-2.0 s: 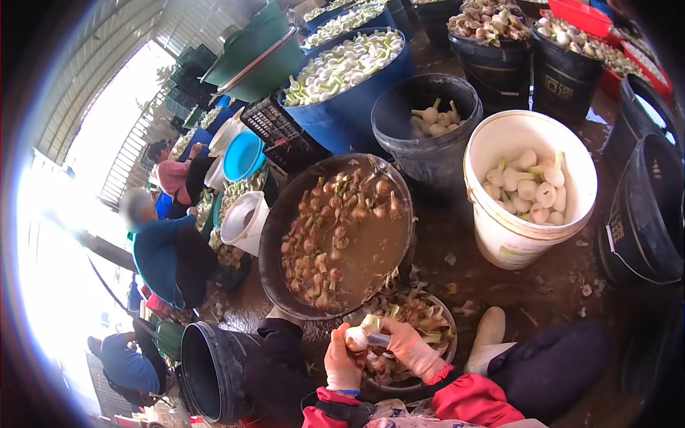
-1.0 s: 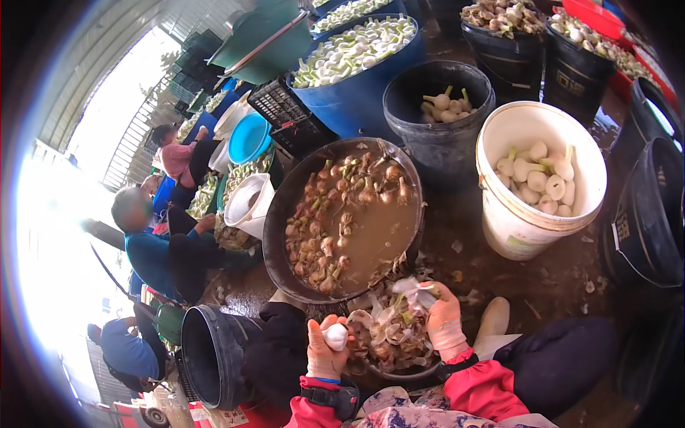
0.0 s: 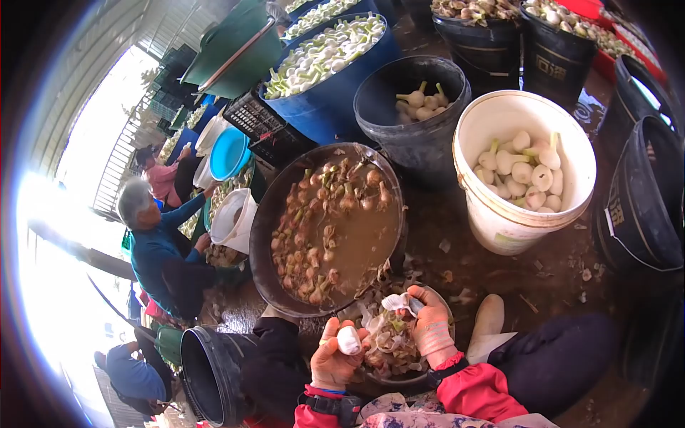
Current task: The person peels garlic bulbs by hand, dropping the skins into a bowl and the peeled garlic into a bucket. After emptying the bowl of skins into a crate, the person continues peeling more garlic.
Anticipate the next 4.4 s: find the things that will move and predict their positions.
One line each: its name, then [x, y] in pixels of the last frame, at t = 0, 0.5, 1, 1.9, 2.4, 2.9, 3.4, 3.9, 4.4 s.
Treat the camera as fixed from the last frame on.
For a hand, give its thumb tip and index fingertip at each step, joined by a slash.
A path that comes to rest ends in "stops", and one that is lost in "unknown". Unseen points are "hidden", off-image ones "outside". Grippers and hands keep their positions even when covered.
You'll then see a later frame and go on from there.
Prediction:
small knife: [414, 305] [383, 319] [391, 301] [383, 324] [381, 326] [390, 325] [383, 331] [370, 339] [365, 348]
garlic bulb: [349, 340] [379, 115] hidden hidden hidden hidden hidden hidden hidden
garlic bulb: hidden hidden hidden [369, 328] [362, 330] [373, 326] [358, 331] [351, 337] [341, 343]
left hand: [333, 340]/[337, 322] [327, 147]/[355, 149] [394, 207]/[396, 200] [382, 335]/[368, 310] [341, 325]/[355, 313] [388, 336]/[383, 318] [338, 324]/[359, 316] [335, 326]/[360, 325] [337, 347]/[349, 333]
right hand: [407, 300]/[407, 290] [390, 334]/[369, 318] [387, 296]/[384, 291] [384, 320]/[381, 297] [379, 325]/[376, 304] [390, 326]/[384, 305] [382, 328]/[371, 312] [363, 339]/[358, 333] [366, 350]/[353, 340]

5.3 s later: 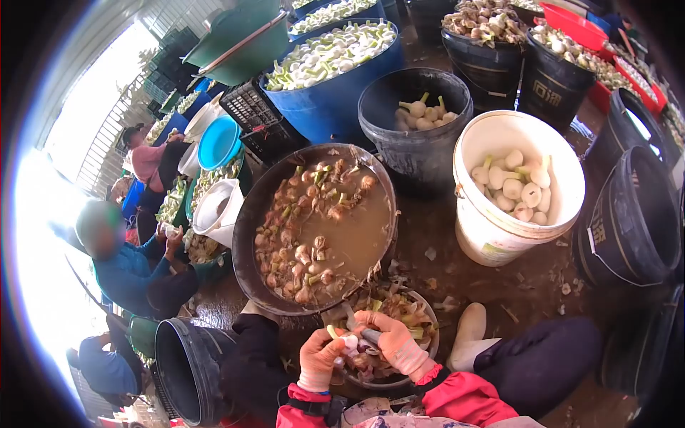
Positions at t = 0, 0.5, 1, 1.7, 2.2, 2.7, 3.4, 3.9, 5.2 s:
metal bowl: [385, 338] [385, 338] [385, 338] [379, 343] [382, 340] [366, 341] [420, 332] [346, 344] hidden
small knife: [369, 335] [364, 337] [374, 337] hidden hidden [404, 312] hidden hidden hidden
pile of garlic skins: [387, 327] [387, 327] [387, 327] [380, 334] [383, 337] [383, 337] [434, 318] [387, 295] outside
garlic bulb: [348, 342] [355, 344] [304, 356] hidden hidden hidden hidden hidden hidden
left hand: [342, 341]/[339, 331] [355, 351]/[352, 347] [290, 361]/[288, 350] [333, 335]/[315, 327] [375, 352]/[356, 338] [327, 354]/[324, 349] [366, 358]/[366, 352] [297, 380]/[298, 368] outside
right hand: [363, 333]/[358, 315] [367, 338]/[356, 318] [378, 334]/[370, 317] [435, 310]/[439, 298] [382, 336]/[373, 318] [401, 310]/[396, 296] [476, 297]/[472, 299] [435, 292]/[435, 282] unknown

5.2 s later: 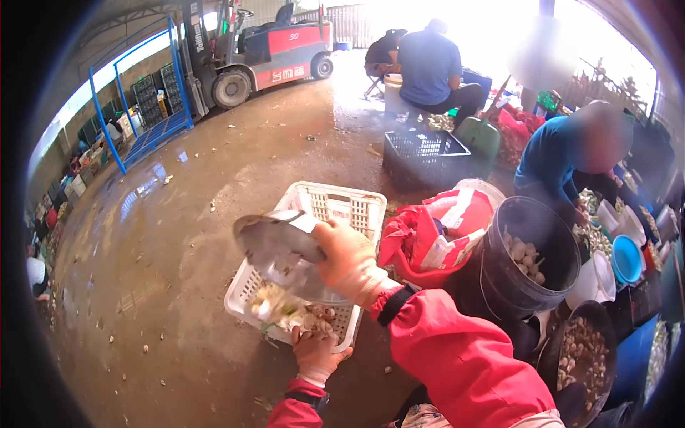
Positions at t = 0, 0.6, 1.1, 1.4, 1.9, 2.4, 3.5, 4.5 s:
metal bowl: [291, 258] [470, 208] [632, 365] outside [490, 422] [505, 422] [500, 425] [500, 425]
white plastic crate: [310, 267] [330, 313] [503, 316] [546, 331] hidden hidden hidden hidden
pile of garlic skins: [291, 311] [313, 348] hidden hidden hidden hidden hidden hidden
garlic bulb: hidden hidden hidden hidden hidden [590, 368] outside [549, 423]
left hand: [349, 351]/[331, 345] [357, 413]/[340, 408] [506, 380]/[504, 369] [581, 378]/[580, 369] [569, 340]/[568, 335] [593, 367]/[591, 365] outside/[559, 424] [559, 420]/[551, 414]
right hand: [323, 254]/[319, 239] [546, 224]/[544, 207] unknown

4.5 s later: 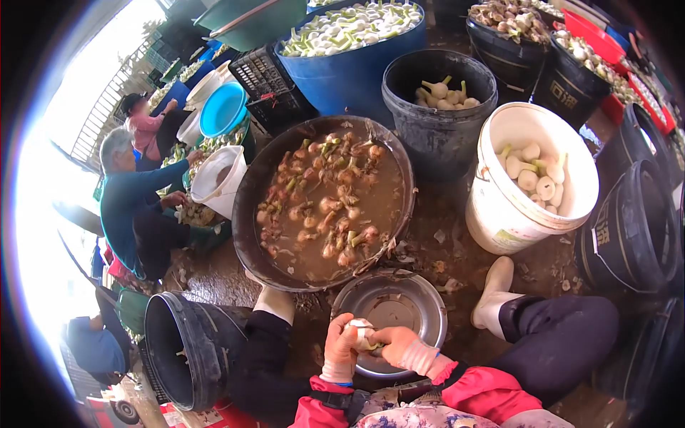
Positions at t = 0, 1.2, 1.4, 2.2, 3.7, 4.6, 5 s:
small knife: hidden [393, 331] [411, 335] hidden [396, 318] [404, 316] [394, 327]
garlic bulb: [360, 334] [349, 342] [314, 332] [433, 154] hidden hidden hidden
left hand: [351, 330]/[352, 316] [319, 324]/[342, 326] [308, 327]/[319, 325] [412, 154]/[419, 155] [363, 259]/[356, 249] [400, 334]/[379, 300] [397, 344]/[379, 313]
right hand: [375, 351]/[367, 343] [389, 326]/[381, 315] [400, 325]/[390, 314] [396, 320]/[391, 315] [402, 318]/[393, 304] [399, 313]/[394, 296] [393, 322]/[391, 309]

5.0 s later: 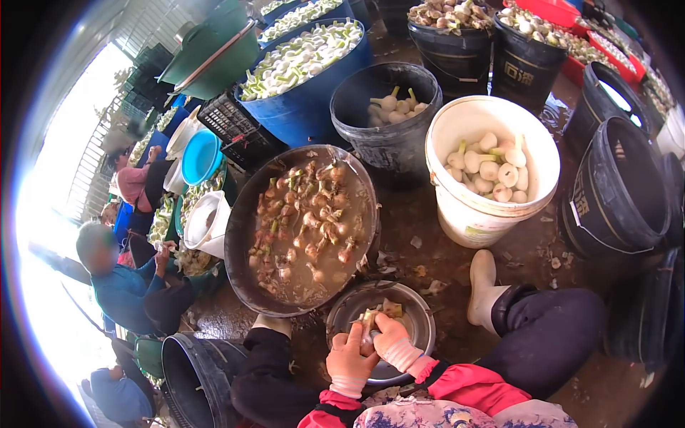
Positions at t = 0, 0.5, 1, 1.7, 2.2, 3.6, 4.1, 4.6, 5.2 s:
small knife: [375, 335] [367, 337] [358, 340] [363, 345] [400, 322] [361, 340] [344, 353] [368, 332] [360, 339]
garlic bulb: [365, 337] [373, 344] [355, 344] [353, 334] [338, 370] [342, 353] [336, 348] [336, 355] [343, 348]
left hand: [379, 350]/[356, 325] [345, 363]/[336, 331] [345, 346]/[334, 327] [315, 334]/[327, 324] [303, 353]/[334, 353] [318, 346]/[322, 339] [319, 350]/[316, 338] [318, 357]/[318, 338] [321, 352]/[324, 338]
right hand: [372, 331]/[369, 320] [366, 331]/[361, 332] [353, 338]/[350, 333] [356, 346]/[354, 339] [391, 323]/[392, 321] [361, 339]/[350, 325] [347, 351]/[338, 328] [364, 333]/[355, 317] [365, 337]/[354, 327]

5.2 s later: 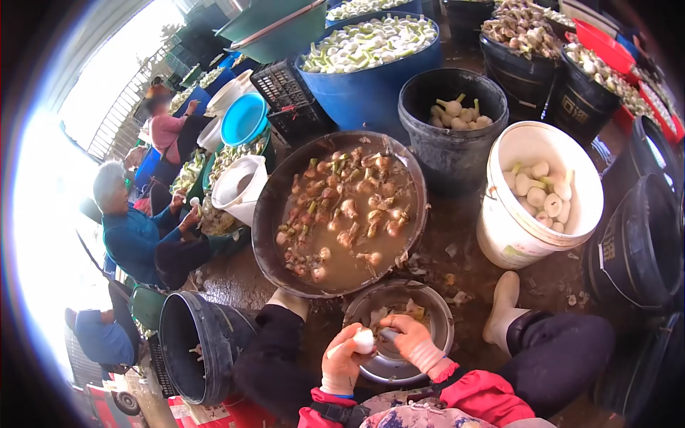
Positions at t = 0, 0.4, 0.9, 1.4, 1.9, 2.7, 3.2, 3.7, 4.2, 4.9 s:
small knife: [387, 335] [389, 333] [395, 348] [407, 321] [405, 343] [384, 314] [382, 320] [376, 333] [399, 328] [423, 305]
garlic bulb: [363, 340] [373, 338] [384, 279] [478, 109] stops
left hand: [348, 342]/[353, 328] [377, 344]/[379, 327] [383, 256]/[390, 254] [400, 302]/[399, 302] [394, 318]/[398, 327] [388, 314]/[388, 313] [386, 322]/[385, 317] [374, 333]/[380, 326] [395, 322]/[398, 315] [385, 260]/[380, 258]
right hand: [393, 335]/[384, 322] [397, 334]/[386, 315] [403, 351]/[391, 340] [405, 321]/[405, 329] [406, 342]/[407, 341] [409, 316]/[404, 312] [389, 322]/[386, 318] [387, 331]/[381, 327] [394, 326]/[386, 320] [422, 300]/[417, 297]

